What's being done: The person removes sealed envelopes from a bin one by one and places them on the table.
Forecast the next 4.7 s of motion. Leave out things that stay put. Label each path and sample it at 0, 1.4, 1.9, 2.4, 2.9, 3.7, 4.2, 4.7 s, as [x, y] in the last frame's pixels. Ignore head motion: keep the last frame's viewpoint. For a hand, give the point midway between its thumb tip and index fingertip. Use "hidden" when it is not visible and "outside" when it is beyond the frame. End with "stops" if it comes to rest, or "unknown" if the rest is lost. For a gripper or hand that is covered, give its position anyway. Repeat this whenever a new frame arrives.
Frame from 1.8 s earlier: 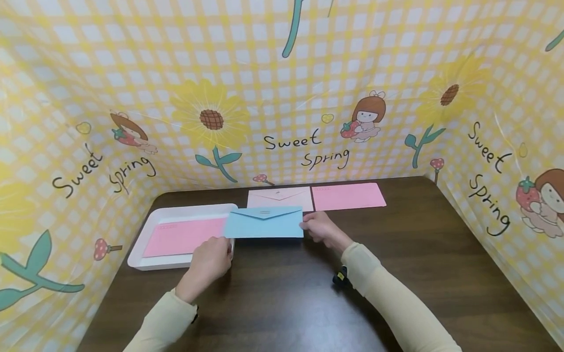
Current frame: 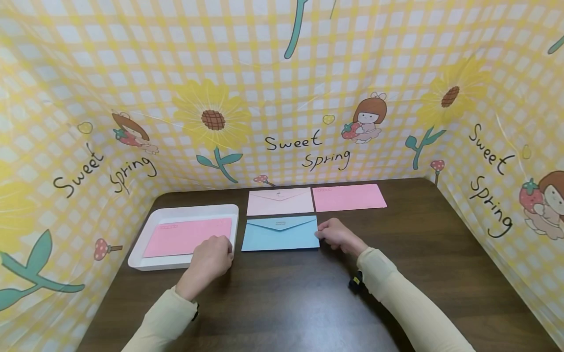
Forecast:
left hand: [223, 255] [223, 255] [223, 255] [223, 255] [223, 254] [183, 225] [168, 223] [160, 218]
right hand: [309, 235] [297, 248] [297, 245] [297, 244] [298, 243] [291, 218] [272, 206] [249, 202]

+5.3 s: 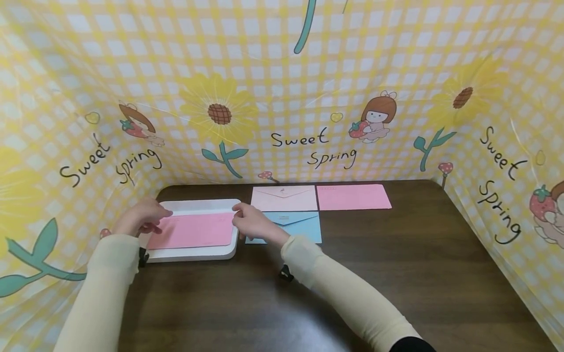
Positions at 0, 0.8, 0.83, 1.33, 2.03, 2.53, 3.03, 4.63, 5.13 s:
pink envelope: [191, 231] [190, 231] [190, 231] [189, 231] [187, 232] [187, 232] [190, 231] [201, 226] [203, 226]
right hand: [225, 213] [213, 222] [213, 222] [211, 225] [207, 229] [207, 228] [208, 228] [227, 226] [231, 226]

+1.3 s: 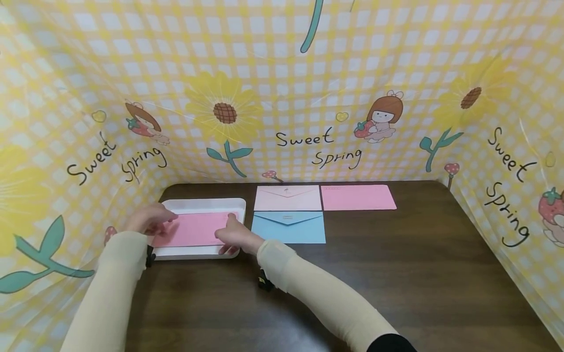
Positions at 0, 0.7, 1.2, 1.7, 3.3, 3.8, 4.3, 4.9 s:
pink envelope: [194, 230] [192, 231] [192, 230] [194, 230] [205, 224] [208, 225] [218, 225] [227, 225]
right hand: [216, 223] [211, 228] [211, 227] [213, 227] [231, 225] [235, 225] [243, 224] [254, 224]

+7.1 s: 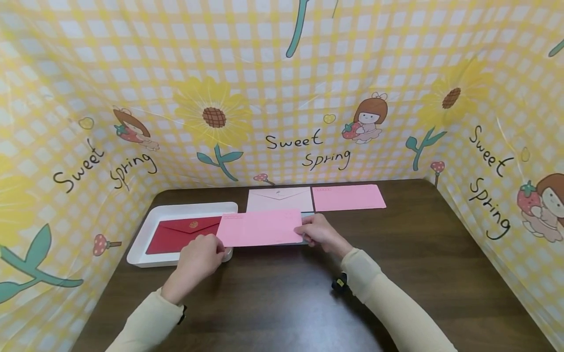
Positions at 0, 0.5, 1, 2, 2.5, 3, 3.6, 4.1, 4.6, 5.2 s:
pink envelope: [260, 229] [266, 228] [275, 228] [298, 230] [315, 231] [328, 230] [347, 233] [354, 232] [359, 231] [360, 231]
right hand: [290, 231] [295, 231] [303, 231] [328, 232] [344, 234] [356, 233] [371, 237] [379, 235] stops

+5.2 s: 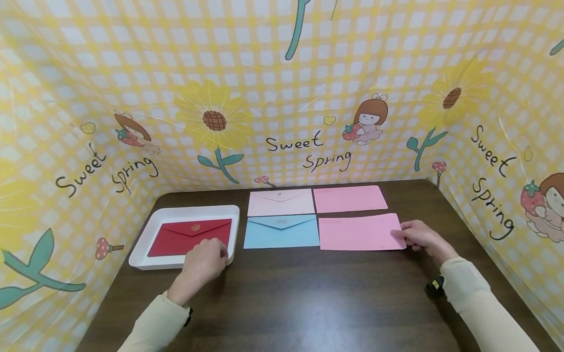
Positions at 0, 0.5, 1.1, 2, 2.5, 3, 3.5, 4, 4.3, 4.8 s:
left hand: [222, 260] [221, 260] [221, 261] [221, 260] [221, 260] [222, 259] [219, 251] [196, 233] [188, 230] [173, 224]
right hand: [383, 234] [384, 225] [361, 234] [352, 238] [352, 236] [352, 236] [345, 229] [329, 225] [316, 222] [278, 211]

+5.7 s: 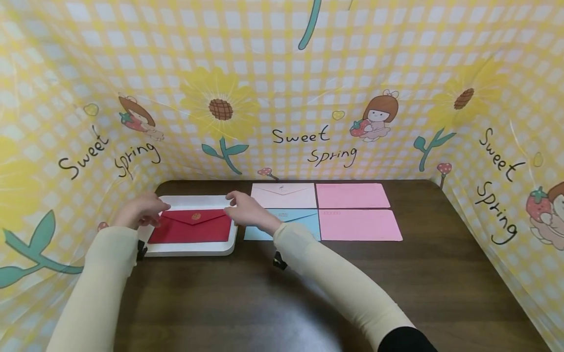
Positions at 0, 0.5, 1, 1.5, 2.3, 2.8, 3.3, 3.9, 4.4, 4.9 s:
right hand: [218, 204] [211, 214] [204, 225] [206, 226] [207, 223] [212, 219] [217, 215] [220, 215] [225, 221] [227, 220]

